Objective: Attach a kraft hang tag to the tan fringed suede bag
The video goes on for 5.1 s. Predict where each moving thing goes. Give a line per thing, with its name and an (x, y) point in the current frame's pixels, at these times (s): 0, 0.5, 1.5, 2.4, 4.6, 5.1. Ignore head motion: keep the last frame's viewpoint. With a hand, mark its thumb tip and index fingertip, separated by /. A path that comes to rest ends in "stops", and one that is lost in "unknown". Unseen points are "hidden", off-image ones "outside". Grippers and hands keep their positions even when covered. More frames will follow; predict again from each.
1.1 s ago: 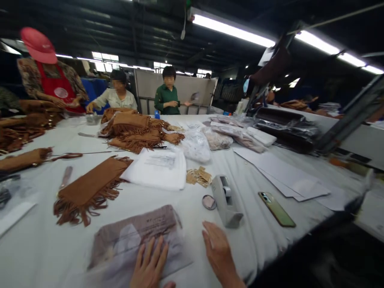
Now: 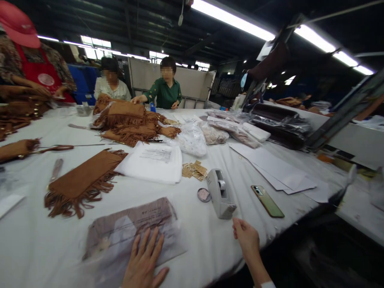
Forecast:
left hand: (164, 260)/(166, 234) (166, 262)/(165, 233) (166, 264)/(167, 235) (65, 270)/(48, 263) (104, 278)/(99, 255) (97, 278)/(84, 259)
right hand: (234, 216)/(234, 221) (214, 222)/(214, 225) (155, 217)/(161, 215) (151, 219)/(157, 230) (235, 222)/(235, 228) (120, 230)/(126, 235)

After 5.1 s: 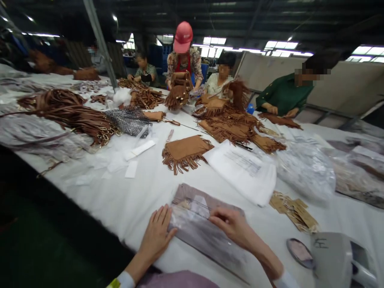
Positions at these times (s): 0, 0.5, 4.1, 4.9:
tan fringed suede bag: (187, 150) (187, 150) (188, 178) (201, 230)
left hand: (173, 228)/(172, 209) (174, 227)/(172, 207) (189, 202)/(189, 200) (168, 223)/(183, 211)
right hand: (212, 217)/(212, 224) (172, 199)/(174, 198) (235, 229)/(237, 218) (218, 212)/(216, 206)

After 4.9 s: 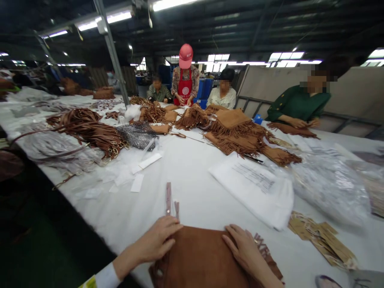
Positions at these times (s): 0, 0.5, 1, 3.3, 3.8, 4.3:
tan fringed suede bag: (207, 260) (214, 248) (221, 236) (218, 258) stops
kraft hang tag with string: hidden hidden hidden (321, 240) (319, 264) outside
left hand: (169, 250)/(185, 236) (184, 212)/(185, 206) (182, 198)/(191, 196) unknown

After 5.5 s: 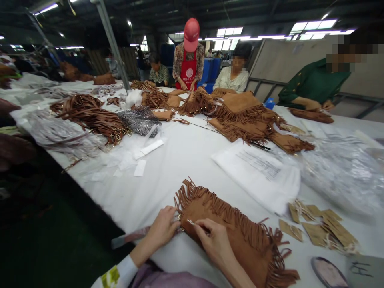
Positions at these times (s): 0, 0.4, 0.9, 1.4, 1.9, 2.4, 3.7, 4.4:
tan fringed suede bag: (231, 238) (232, 236) (232, 237) (233, 237) (233, 234) (229, 231) (229, 228) (229, 228)
kraft hang tag with string: (215, 254) (222, 253) (223, 253) (222, 253) (219, 250) (194, 224) (184, 219) (183, 219)
left hand: (178, 220)/(180, 214) (179, 222)/(181, 220) (182, 220)/(182, 219) (182, 212)/(178, 213) (182, 215)/(180, 219) (178, 190)/(179, 195) (177, 205)/(177, 198) (183, 208)/(184, 203)
right hand: (195, 224)/(192, 229) (189, 220)/(185, 224) (191, 218)/(187, 222) (189, 220)/(184, 224) (184, 219)/(182, 224) (185, 209)/(182, 210) (188, 219)/(183, 206) (183, 210)/(177, 209)

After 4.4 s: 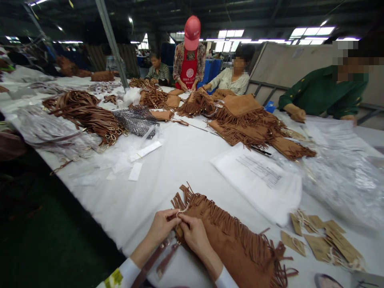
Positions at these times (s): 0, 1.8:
tan fringed suede bag: (228, 242) (230, 262)
kraft hang tag with string: (179, 230) (166, 222)
left hand: (180, 218)/(181, 211) (188, 230)/(185, 226)
right hand: (180, 221)/(173, 218) outside

